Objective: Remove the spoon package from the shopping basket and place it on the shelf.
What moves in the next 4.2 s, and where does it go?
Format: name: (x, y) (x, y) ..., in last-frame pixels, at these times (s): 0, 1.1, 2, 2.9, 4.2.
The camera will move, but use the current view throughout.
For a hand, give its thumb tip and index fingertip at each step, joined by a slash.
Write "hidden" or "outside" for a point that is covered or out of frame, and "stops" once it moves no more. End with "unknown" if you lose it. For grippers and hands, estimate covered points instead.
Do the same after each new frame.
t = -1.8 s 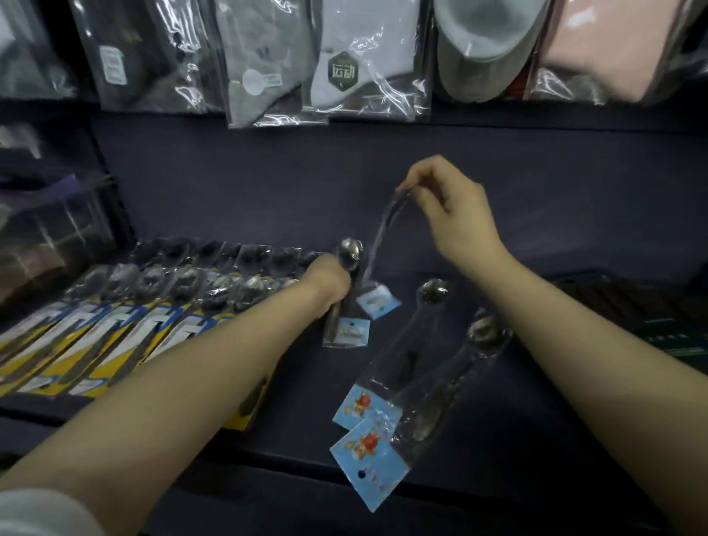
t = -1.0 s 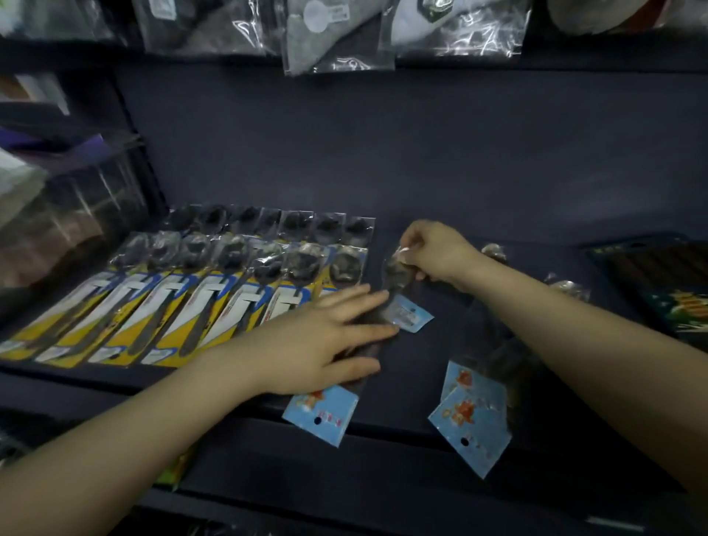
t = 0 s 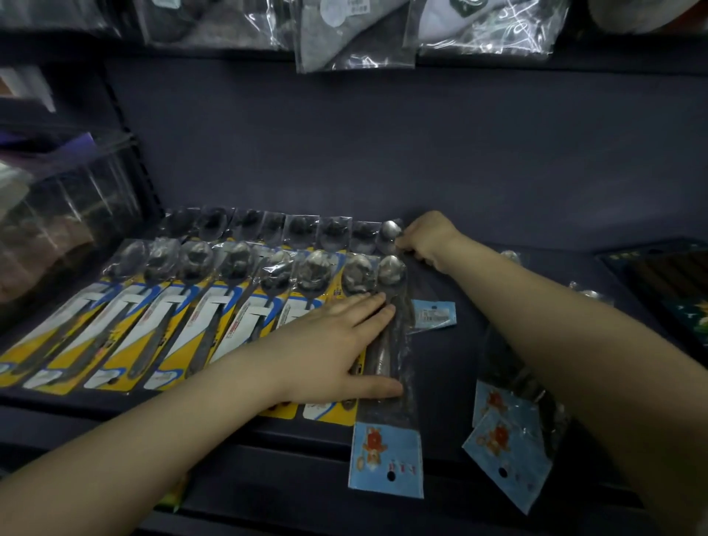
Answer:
spoon in clear bag with blue label: (386, 365) (422, 424) stops
spoon in clear bag with folded blue label: (403, 271) (395, 248) stops
spoon in clear bag with blue label: (503, 354) (499, 285) (478, 321) (454, 340) (440, 351)
spoon in clear bag with blue label: (542, 403) (542, 403) (514, 343) (433, 272) (434, 262)
left hand: (401, 387)/(402, 295) (500, 307)/(490, 271) (456, 316)/(453, 298) (470, 343)/(462, 293) (437, 372)/(443, 321)
right hand: (396, 244)/(409, 244) (526, 227)/(536, 230) (565, 309)/(598, 317) (440, 232)/(441, 234) (445, 266)/(423, 246)

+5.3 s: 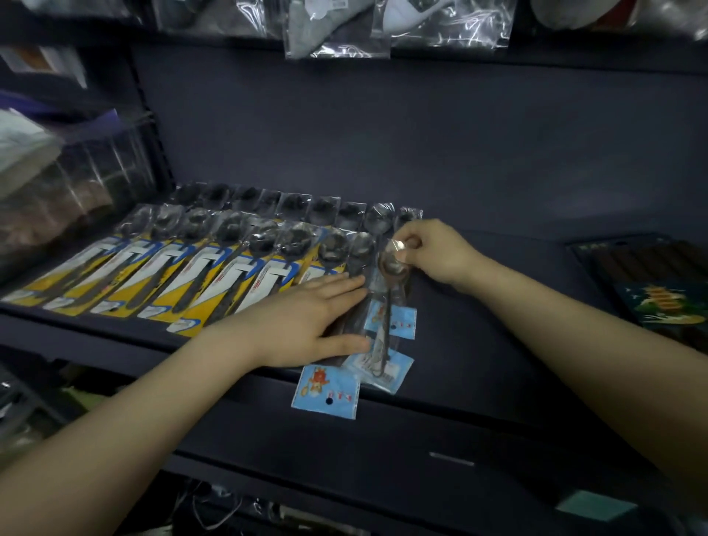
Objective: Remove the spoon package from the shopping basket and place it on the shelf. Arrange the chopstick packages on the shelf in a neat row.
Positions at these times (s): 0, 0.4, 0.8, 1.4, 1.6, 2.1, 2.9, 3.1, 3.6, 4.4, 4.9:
spoon in clear bag with blue label: (386, 309) (387, 295) (386, 289) stops
stack of brown chopstick packages: (658, 293) (658, 293) (658, 293) (658, 293) (658, 293) (668, 342) (672, 335) (655, 330) (659, 333) (707, 454) outside
left hand: (371, 344)/(374, 280) (365, 329)/(368, 271) (348, 340)/(352, 285) (446, 371)/(471, 323) (554, 372)/(570, 356) outside/(670, 327) outside outside/(707, 315) outside/(695, 342) outside outside
right hand: (396, 255)/(390, 248) (393, 247)/(397, 237) (355, 345)/(367, 282) (526, 355)/(530, 340) outside outside outside outside outside outside outside

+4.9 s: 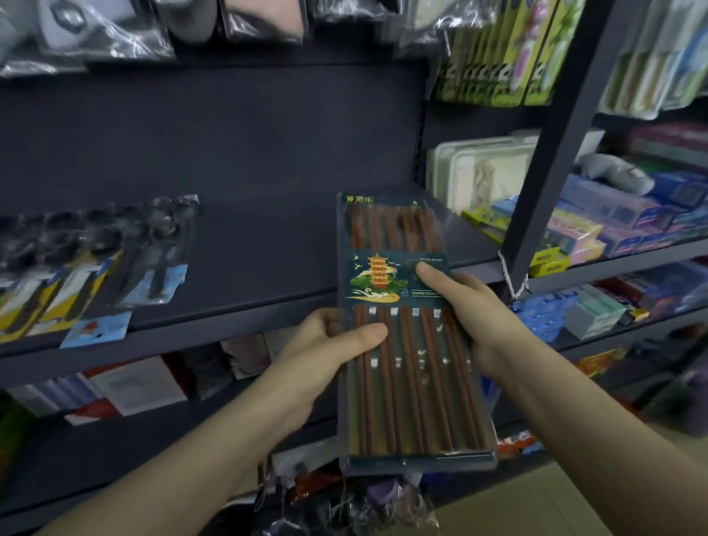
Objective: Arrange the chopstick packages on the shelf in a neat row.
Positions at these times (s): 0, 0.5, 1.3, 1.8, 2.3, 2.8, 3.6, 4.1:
stack of brown chopstick packages: (404, 326) (373, 78) (369, 109) (367, 112) (402, 124) (419, 222) (418, 208) (427, 206)
left hand: (397, 335)/(369, 314) (358, 152)/(319, 116) (356, 89)/(321, 52) (371, 122)/(326, 72) (398, 135)/(358, 101) (403, 201)/(390, 213) (406, 197)/(387, 187) (415, 197)/(401, 188)
right hand: (413, 266)/(420, 274) (381, 61)/(409, 54) (340, 14)/outside (374, 59)/(380, 50) (406, 107)/(405, 107) (398, 175)/(415, 203) (446, 281)/(432, 227) (451, 255)/(429, 205)

